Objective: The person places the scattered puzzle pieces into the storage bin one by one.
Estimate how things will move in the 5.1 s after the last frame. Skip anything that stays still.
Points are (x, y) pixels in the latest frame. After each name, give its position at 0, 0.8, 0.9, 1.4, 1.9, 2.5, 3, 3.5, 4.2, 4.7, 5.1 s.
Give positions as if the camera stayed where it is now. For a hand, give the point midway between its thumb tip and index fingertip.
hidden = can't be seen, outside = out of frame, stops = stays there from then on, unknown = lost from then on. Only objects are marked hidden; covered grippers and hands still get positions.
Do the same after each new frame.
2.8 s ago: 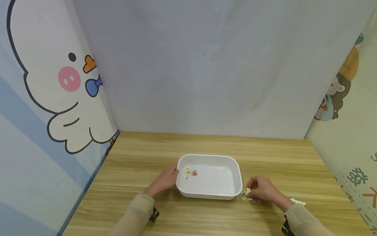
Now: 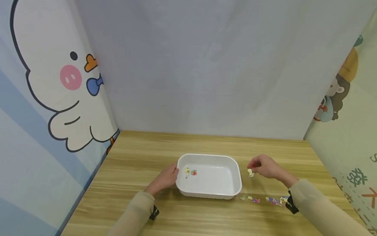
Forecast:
yellow cartoon character puzzle piece: (251, 173) (242, 167) (240, 166) (228, 164) (217, 167) (208, 167) (203, 169) (200, 171) (201, 173) stops
right hand: (244, 166) (236, 161) (234, 160) (223, 158) (212, 160) (203, 161) (199, 162) (196, 164) stops

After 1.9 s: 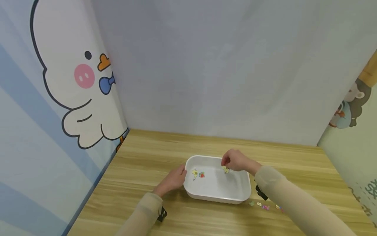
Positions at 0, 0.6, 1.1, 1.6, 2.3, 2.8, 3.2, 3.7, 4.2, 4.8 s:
yellow cartoon character puzzle piece: (226, 170) (216, 170) (211, 171) (208, 173) (208, 176) stops
right hand: (220, 163) (211, 163) (207, 164) (204, 166) (204, 170) (204, 170) (205, 168) (210, 163) (217, 161) (234, 162)

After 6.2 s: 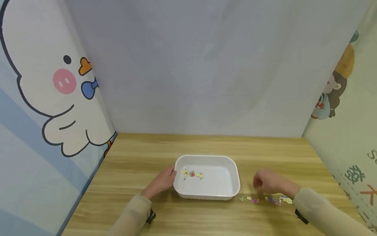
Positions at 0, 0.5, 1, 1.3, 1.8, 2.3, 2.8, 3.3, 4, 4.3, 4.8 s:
pink and purple puzzle piece: (255, 201) (254, 201) (253, 199) (253, 198) (253, 197) (254, 193) (255, 189) (253, 177) (245, 165) (237, 163) (231, 163)
right hand: (250, 187) (248, 195) (246, 194) (247, 194) (248, 193) (248, 188) (248, 184) (245, 172) (238, 161) (231, 159) (225, 160)

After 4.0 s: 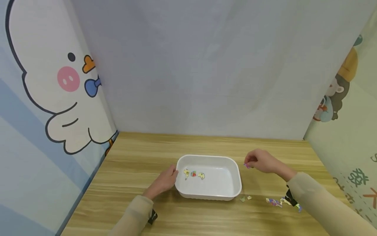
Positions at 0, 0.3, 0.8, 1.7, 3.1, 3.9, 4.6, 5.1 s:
pink and purple puzzle piece: (247, 166) (240, 163) (233, 164) (220, 166) (212, 173) stops
right hand: (241, 162) (233, 160) (227, 160) (214, 163) (207, 169) (205, 171) (205, 170) (207, 166)

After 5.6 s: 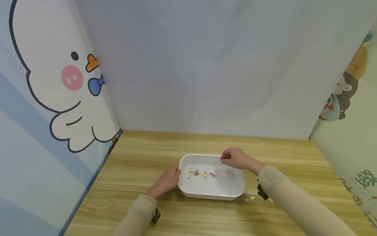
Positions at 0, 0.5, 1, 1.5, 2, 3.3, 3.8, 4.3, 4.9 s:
tiny pale yellow puzzle piece: (253, 197) (253, 197) (253, 197) (253, 197) (253, 197) (253, 198) (252, 197) (252, 187) (248, 174)
right hand: (218, 159) (228, 158) (246, 167) (247, 180) (247, 191) (247, 193) (247, 192) (247, 184) (243, 170)

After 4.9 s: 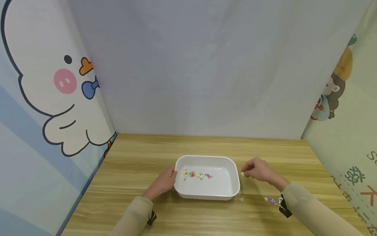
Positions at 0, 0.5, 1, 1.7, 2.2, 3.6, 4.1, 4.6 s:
tiny pale yellow puzzle piece: (243, 174) (238, 167) (234, 163) (222, 166) (218, 169) (214, 176) stops
right hand: (238, 170) (234, 163) (229, 160) (219, 162) (214, 165) (211, 172) (211, 172) (214, 163)

